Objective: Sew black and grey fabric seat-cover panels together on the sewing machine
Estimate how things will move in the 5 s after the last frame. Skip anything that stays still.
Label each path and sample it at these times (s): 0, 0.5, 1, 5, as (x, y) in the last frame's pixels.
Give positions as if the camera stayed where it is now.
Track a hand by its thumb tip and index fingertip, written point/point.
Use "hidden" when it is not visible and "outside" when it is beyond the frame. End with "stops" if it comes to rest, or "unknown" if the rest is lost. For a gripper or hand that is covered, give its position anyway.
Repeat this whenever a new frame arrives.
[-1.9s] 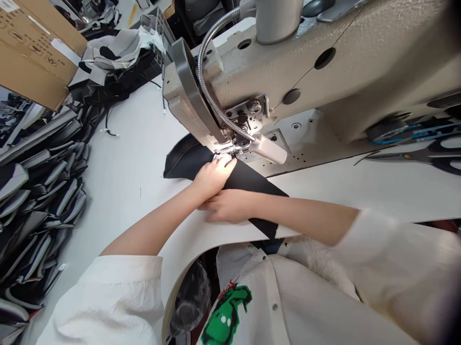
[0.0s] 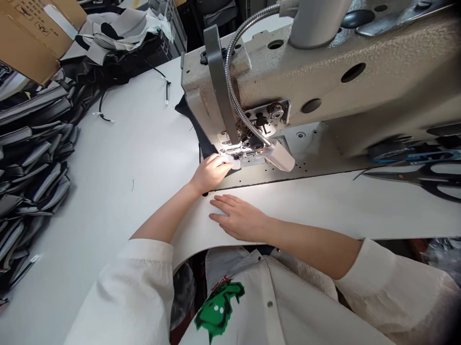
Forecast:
black fabric panel with grey edging: (204, 142) (207, 148) (219, 169) hidden
left hand: (229, 165)/(232, 167) (225, 160)/(232, 160) (216, 172)/(218, 152) unknown
right hand: (221, 222)/(211, 215) (222, 222)/(211, 218) (219, 227)/(216, 224) outside

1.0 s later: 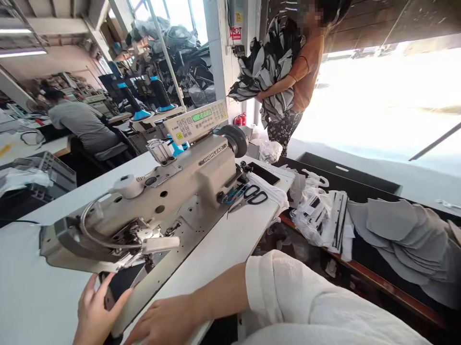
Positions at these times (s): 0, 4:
right hand: outside (254, 180)/(249, 178)

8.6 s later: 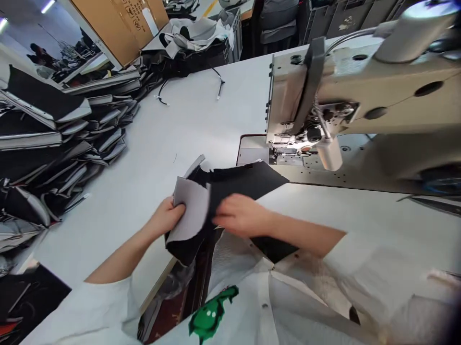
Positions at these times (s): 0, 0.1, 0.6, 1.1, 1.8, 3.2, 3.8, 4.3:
black fabric panel with grey edging: (234, 190) (235, 193) (248, 211) (268, 224) (271, 226) (275, 229) (275, 226) (277, 226)
rounded grey fabric piece: hidden (194, 207) (228, 167) (240, 169) (245, 165) stops
right hand: (218, 221)/(213, 219) (209, 193)/(204, 190) (260, 192)/(256, 187) (274, 197)/(279, 189) (284, 202)/(274, 189) (287, 201)/(281, 196) (292, 197)/(278, 191) (291, 197)/(281, 193)

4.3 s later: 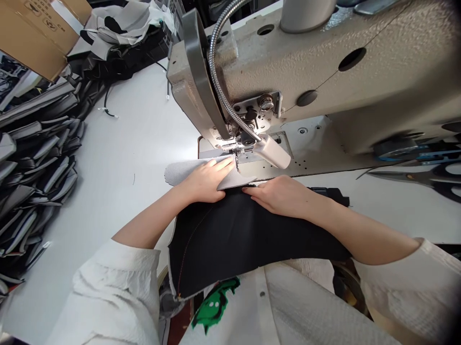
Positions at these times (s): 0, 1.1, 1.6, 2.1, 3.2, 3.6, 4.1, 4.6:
black fabric panel with grey edging: (245, 232) (245, 229) (239, 217) (236, 209) (237, 203) (226, 194) (217, 193) (216, 191)
rounded grey fabric piece: (204, 172) (203, 174) (197, 158) (197, 148) (190, 135) (185, 123) hidden hidden
left hand: (219, 190)/(234, 164) (224, 190)/(237, 171) (220, 174)/(234, 159) (217, 163)/(233, 163) (226, 163)/(234, 160) (226, 159)/(233, 159) (225, 157)/(231, 160) (225, 155)/(232, 158)
right hand: (254, 197)/(246, 193) (259, 192)/(251, 191) (253, 185)/(243, 178) (250, 181)/(244, 177) (255, 174)/(240, 176) (247, 178)/(236, 178) (238, 179)/(231, 176) (237, 178)/(230, 174)

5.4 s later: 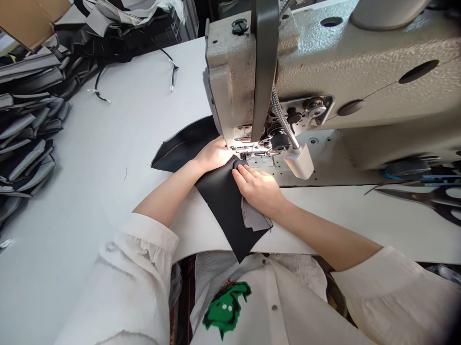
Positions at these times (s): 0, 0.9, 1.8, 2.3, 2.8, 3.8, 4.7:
black fabric panel with grey edging: (216, 187) (219, 189) (198, 232) (190, 232) (200, 248) (199, 237) (242, 256)
rounded grey fabric piece: (209, 96) (216, 101) (198, 149) (191, 152) (204, 163) (205, 152) (195, 177)
long white striped fabric tape: hidden hidden hidden hidden hidden (279, 244) (240, 186)
left hand: (236, 152)/(240, 154) (217, 141)/(224, 144) (196, 207)/(199, 191) (197, 207)/(197, 192) (212, 220)/(215, 209) (245, 201)/(250, 195) (212, 210)/(224, 184)
right hand: (244, 179)/(235, 171) (253, 183)/(236, 170) (269, 278)/(269, 276) unknown

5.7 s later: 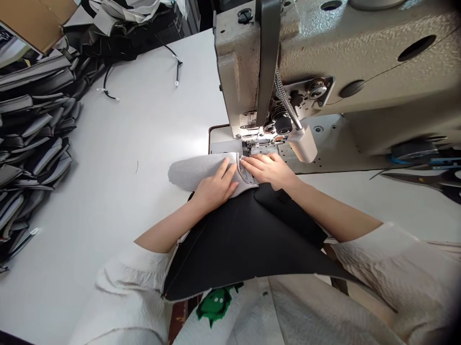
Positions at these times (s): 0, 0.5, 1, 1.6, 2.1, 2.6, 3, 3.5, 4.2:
black fabric panel with grey edging: (249, 240) (249, 239) (248, 235) (247, 227) (254, 207) (260, 214) (258, 210) (258, 203) (255, 202)
rounded grey fabric piece: (203, 172) (201, 171) (203, 171) (204, 168) (211, 154) (232, 157) (214, 146) (226, 146) (223, 136)
long white striped fabric tape: (246, 172) (245, 175) (246, 172) (242, 168) (251, 159) (253, 162) (251, 159) stops
left hand: (235, 182)/(234, 166) (235, 182)/(234, 166) (237, 182)/(237, 166) (238, 176)/(238, 161) (243, 165)/(246, 153) (242, 189)/(246, 170) (241, 179)/(246, 166) (237, 175)/(248, 161) (233, 173)/(246, 164)
right hand: (255, 172)/(240, 161) (249, 170)/(239, 162) (261, 173)/(246, 167) (251, 173)/(241, 171) (260, 166)/(249, 159) (258, 161)/(253, 160) (257, 166)/(248, 158) unknown

